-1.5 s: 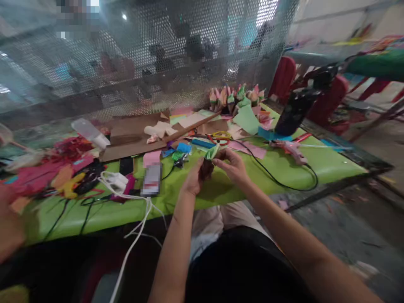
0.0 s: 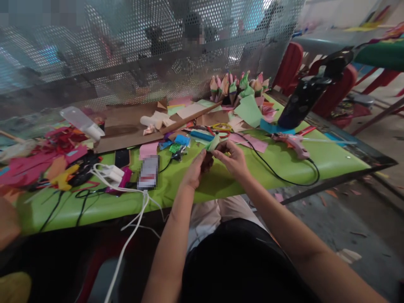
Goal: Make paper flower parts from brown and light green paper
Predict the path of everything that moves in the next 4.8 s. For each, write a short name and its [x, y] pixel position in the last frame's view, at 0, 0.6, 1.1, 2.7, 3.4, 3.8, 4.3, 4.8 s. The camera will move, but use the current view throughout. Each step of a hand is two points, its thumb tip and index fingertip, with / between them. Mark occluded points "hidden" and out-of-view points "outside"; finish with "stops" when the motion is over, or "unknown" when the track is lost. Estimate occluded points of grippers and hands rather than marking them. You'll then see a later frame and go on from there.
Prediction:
left hand: [207, 148]/[211, 156] [207, 144]/[209, 158] [206, 147]/[210, 160] [203, 150]/[214, 161] [204, 145]/[210, 159] [203, 144]/[208, 159] [202, 144]/[207, 158] [198, 144]/[207, 160]
right hand: [211, 151]/[218, 154] [211, 152]/[217, 153] [211, 155]/[218, 154] [214, 158]/[221, 155] [211, 154]/[217, 153] [211, 153]/[209, 154] [210, 155]/[204, 153] [211, 154]/[214, 156]

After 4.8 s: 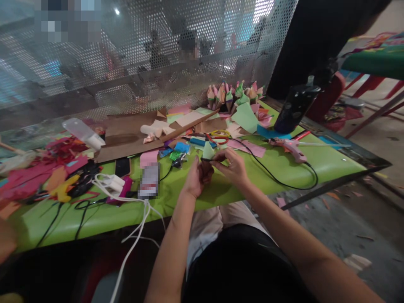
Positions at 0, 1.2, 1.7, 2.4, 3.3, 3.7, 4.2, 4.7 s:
brown and light green paper flower bud: [206, 160] [206, 159] [208, 159] [210, 158] [206, 159] [210, 158] [213, 159] [214, 158]
left hand: [199, 152]/[208, 167] [203, 151]/[210, 168] [204, 152]/[210, 167] [205, 153]/[211, 163] [200, 151]/[209, 164] [205, 157]/[207, 161] [205, 156]/[210, 160] [209, 159]/[212, 165]

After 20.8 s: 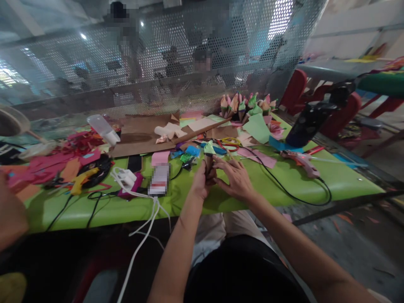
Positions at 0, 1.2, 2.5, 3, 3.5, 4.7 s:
left hand: [206, 154]/[211, 165] [213, 157]/[215, 163] stops

